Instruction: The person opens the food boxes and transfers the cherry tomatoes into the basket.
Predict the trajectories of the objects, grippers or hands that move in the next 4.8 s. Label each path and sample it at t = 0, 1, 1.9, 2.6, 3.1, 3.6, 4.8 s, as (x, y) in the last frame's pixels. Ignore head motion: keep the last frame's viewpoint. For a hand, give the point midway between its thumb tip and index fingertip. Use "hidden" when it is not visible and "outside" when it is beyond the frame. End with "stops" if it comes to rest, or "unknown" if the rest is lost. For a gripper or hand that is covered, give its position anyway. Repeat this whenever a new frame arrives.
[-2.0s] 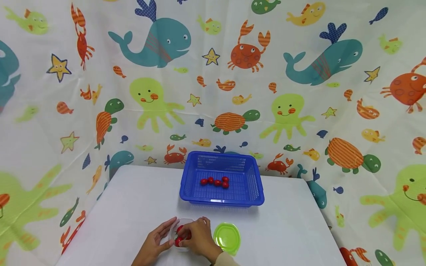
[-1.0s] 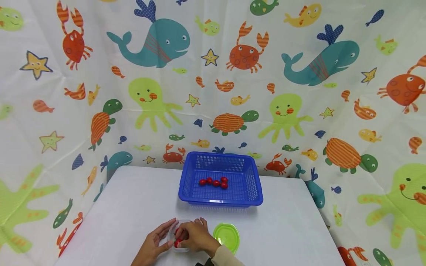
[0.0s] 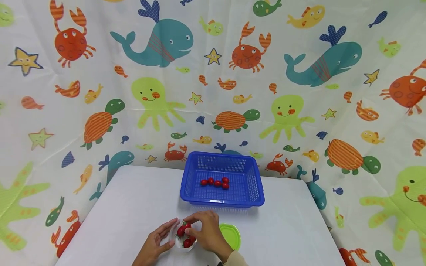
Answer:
red cherry tomato: (187, 225) (203, 197) (218, 180) (226, 177) (229, 175) (231, 175) (232, 182)
right hand: (179, 228) (197, 197) (212, 181) (222, 177) (226, 175) (228, 175) (228, 183)

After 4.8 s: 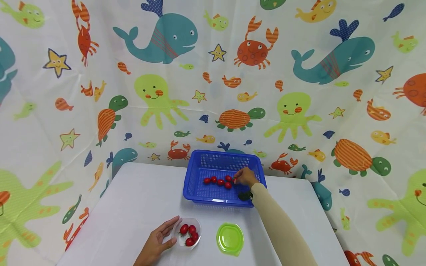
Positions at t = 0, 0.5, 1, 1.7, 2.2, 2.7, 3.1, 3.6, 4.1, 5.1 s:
red cherry tomato with green stem: (184, 229) (184, 229) (184, 229) (184, 229) (184, 229) (184, 229) (184, 230) (181, 233) (180, 230) (191, 214)
right hand: (232, 182) (233, 172) (224, 171) (194, 206) (183, 222) (179, 228) (177, 230) (175, 235) (174, 232) (187, 216)

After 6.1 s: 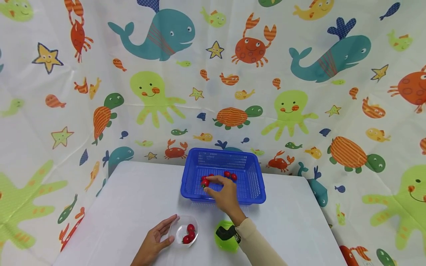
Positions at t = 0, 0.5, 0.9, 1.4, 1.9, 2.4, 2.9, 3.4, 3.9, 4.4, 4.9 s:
red cherry tomato with green stem: (205, 182) (211, 177) (213, 171) (216, 167) (218, 167) (220, 169) (223, 173) (222, 176) (218, 177) stops
right hand: (201, 184) (206, 178) (209, 172) (211, 168) (214, 169) (216, 171) (219, 176) (220, 175) (216, 165) (212, 176) (201, 202)

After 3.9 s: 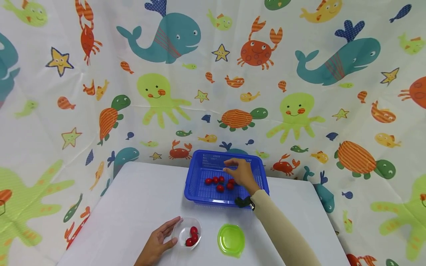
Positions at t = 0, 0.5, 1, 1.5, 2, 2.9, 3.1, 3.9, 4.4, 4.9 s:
red cherry tomato: (194, 231) (194, 231) (194, 231) (194, 231) (194, 231) (186, 229) (186, 229) (181, 235) (184, 227) (187, 222)
right hand: (220, 167) (216, 179) (205, 204) (190, 224) (184, 233) (180, 234) (181, 234) (174, 236) (178, 228) (180, 223)

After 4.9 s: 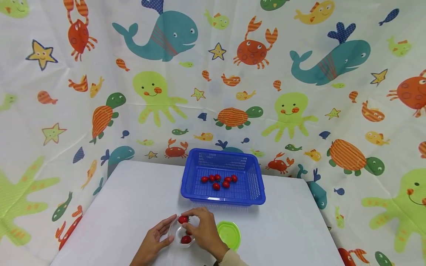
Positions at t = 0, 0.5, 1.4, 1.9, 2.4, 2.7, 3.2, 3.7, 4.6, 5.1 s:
red cherry tomato: (184, 219) (188, 212) (199, 196) (208, 184) (213, 179) (214, 176) (219, 173) (221, 170) (221, 171) (221, 174)
right hand: (177, 221) (181, 214) (193, 197) (204, 186) (208, 179) (210, 177) (215, 173) (218, 171) (217, 173) (218, 177)

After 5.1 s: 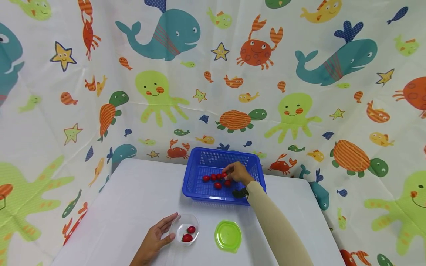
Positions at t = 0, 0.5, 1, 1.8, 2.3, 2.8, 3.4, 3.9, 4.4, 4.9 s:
right hand: (220, 177) (219, 179) (219, 180) (217, 168) (209, 170) (200, 192) (189, 214) (186, 222) (181, 232) (178, 241)

